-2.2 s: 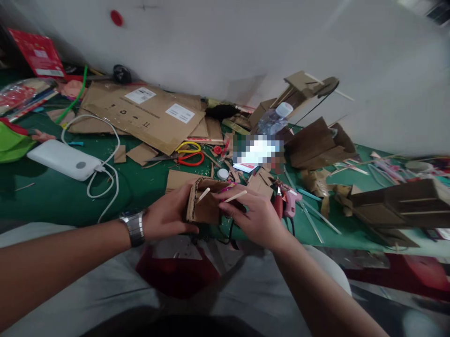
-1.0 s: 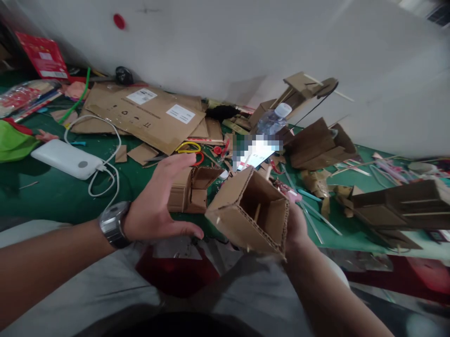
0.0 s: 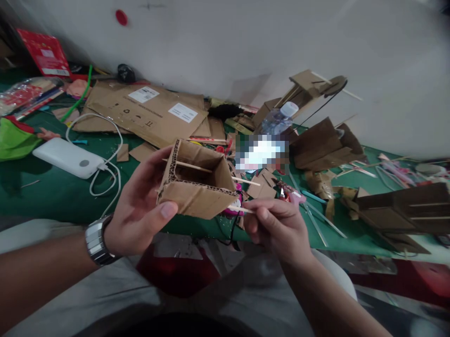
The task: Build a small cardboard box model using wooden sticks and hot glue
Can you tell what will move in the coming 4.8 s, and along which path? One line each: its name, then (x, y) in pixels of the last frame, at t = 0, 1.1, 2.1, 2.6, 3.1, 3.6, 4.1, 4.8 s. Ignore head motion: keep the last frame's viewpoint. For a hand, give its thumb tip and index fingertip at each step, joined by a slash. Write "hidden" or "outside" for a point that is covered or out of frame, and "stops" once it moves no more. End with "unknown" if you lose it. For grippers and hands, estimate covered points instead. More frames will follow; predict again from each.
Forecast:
small cardboard box with two wooden sticks: (197, 180) (216, 188) (224, 181) (217, 181) (217, 181) (211, 178) stops
left hand: (176, 208)/(177, 149) (211, 225)/(204, 158) (207, 205)/(223, 166) (201, 203)/(215, 167) (204, 204)/(215, 169) (199, 208)/(209, 169) (198, 207)/(210, 167) (196, 208)/(207, 168)
right hand: (255, 209)/(241, 207) (211, 229)/(207, 231) (227, 206)/(233, 151) (221, 205)/(225, 157) (221, 207)/(225, 157) (214, 202)/(216, 195) (218, 198)/(215, 196) (216, 197)/(213, 195)

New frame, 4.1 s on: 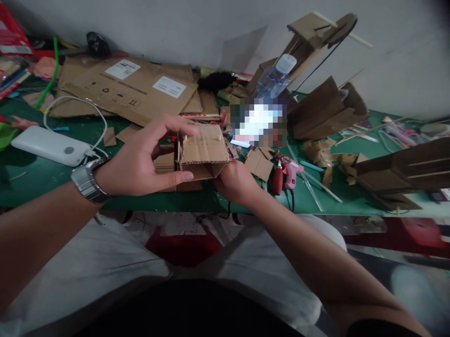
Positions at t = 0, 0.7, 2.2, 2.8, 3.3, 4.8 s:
small cardboard box with two wooden sticks: (204, 152) (204, 151) (203, 154) (201, 153) (202, 154) (194, 168)
left hand: (190, 180)/(197, 136) (188, 181)/(194, 137) (186, 176)/(196, 140) (188, 175)/(198, 138) (188, 172)/(196, 143) (183, 180)/(189, 143)
right hand: (214, 174)/(212, 173) (213, 174)/(210, 172) (207, 178)/(203, 175) (230, 163)/(217, 133) (216, 160)/(215, 134) (201, 180)/(201, 164)

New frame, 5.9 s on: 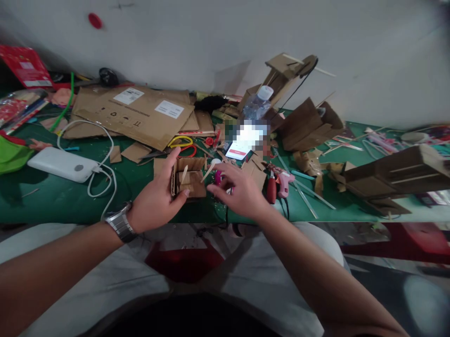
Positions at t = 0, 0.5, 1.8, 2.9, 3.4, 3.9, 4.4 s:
flat cardboard piece printed 58X285MM: (255, 174) (250, 174) (215, 165) (224, 216) (193, 218) (189, 199) (187, 195)
left hand: (186, 189)/(178, 146) (188, 191)/(179, 148) (184, 183)/(182, 150) (185, 219)/(191, 196) (182, 209)/(174, 216) (165, 185)/(160, 199) (160, 176)/(159, 190)
right hand: (209, 184)/(208, 169) (248, 186)/(246, 173) (213, 190)/(197, 158) (247, 217)/(211, 201) (208, 217)/(202, 210) (211, 231)/(212, 212) (219, 215)/(215, 213)

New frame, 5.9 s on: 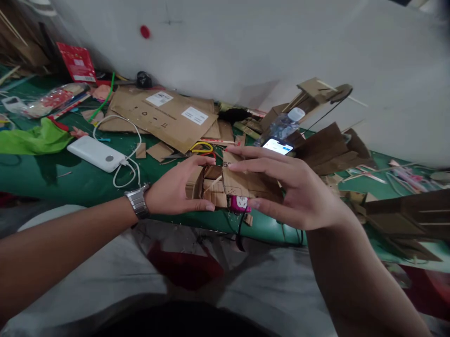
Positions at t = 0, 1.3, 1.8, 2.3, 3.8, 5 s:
small cardboard box with two wooden sticks: (214, 190) (211, 191) (211, 190) (210, 196) (211, 189) (213, 201)
cardboard model base with upright walls: (196, 183) (193, 186) (193, 186) (189, 189) (188, 193) (192, 193)
flat cardboard piece printed 58X285MM: (252, 178) (236, 179) (235, 179) (235, 181) hidden (268, 176)
left hand: (216, 211)/(216, 162) (221, 217)/(215, 168) (219, 210)/(216, 168) (215, 188)/(216, 189) (221, 177)/(220, 179) (218, 190)/(218, 197)
right hand: (245, 203)/(226, 167) (230, 205)/(216, 172) stops

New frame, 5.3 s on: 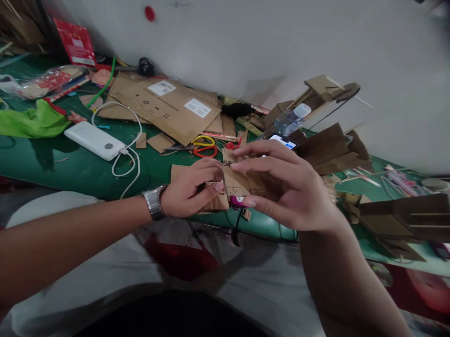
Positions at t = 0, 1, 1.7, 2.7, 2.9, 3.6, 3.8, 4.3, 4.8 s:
flat cardboard piece printed 58X285MM: (252, 178) (243, 180) (284, 168) (275, 175) (253, 186) (238, 188) stops
left hand: (224, 187)/(222, 194) (224, 187)/(227, 190) (230, 209)/(228, 193) (223, 188)/(229, 194) (224, 189)/(227, 194) (217, 187)/(224, 195) (216, 190)/(226, 196) (221, 188)/(233, 188) (218, 187)/(237, 184)
right hand: (239, 206)/(229, 171) (229, 208)/(227, 180) (274, 175)/(272, 158) (266, 197)/(268, 164) (241, 213)/(243, 179) (226, 211)/(222, 183) (224, 212)/(222, 184) (227, 214)/(222, 181) (227, 207)/(220, 179)

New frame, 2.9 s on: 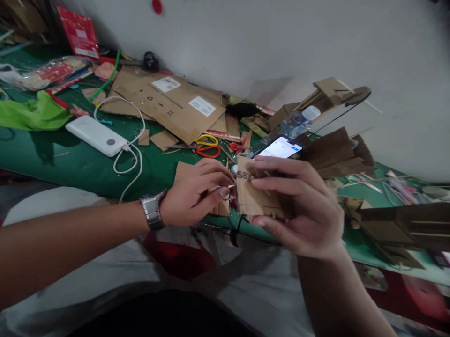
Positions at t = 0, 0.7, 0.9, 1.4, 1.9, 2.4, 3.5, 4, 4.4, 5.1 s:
flat cardboard piece printed 58X285MM: (263, 190) (247, 191) (246, 194) (246, 190) (245, 191) (247, 191) (245, 190) (249, 190) (247, 189) (245, 193)
left hand: (231, 192)/(233, 196) (224, 189)/(230, 198) (222, 192)/(231, 198) (227, 190)/(240, 190) (224, 189)/(244, 187) (222, 187)/(245, 188) (223, 191)/(242, 188) (225, 190)/(244, 188) (225, 192)/(244, 190) (224, 194)/(240, 190)
right hand: (249, 217)/(253, 183) (233, 215)/(231, 186) (231, 216)/(231, 187) (235, 218)/(230, 184) (233, 211)/(229, 182) (233, 212)/(226, 182) (229, 210)/(225, 182) (239, 191)/(227, 174) (222, 206)/(224, 172) (219, 209)/(224, 175)

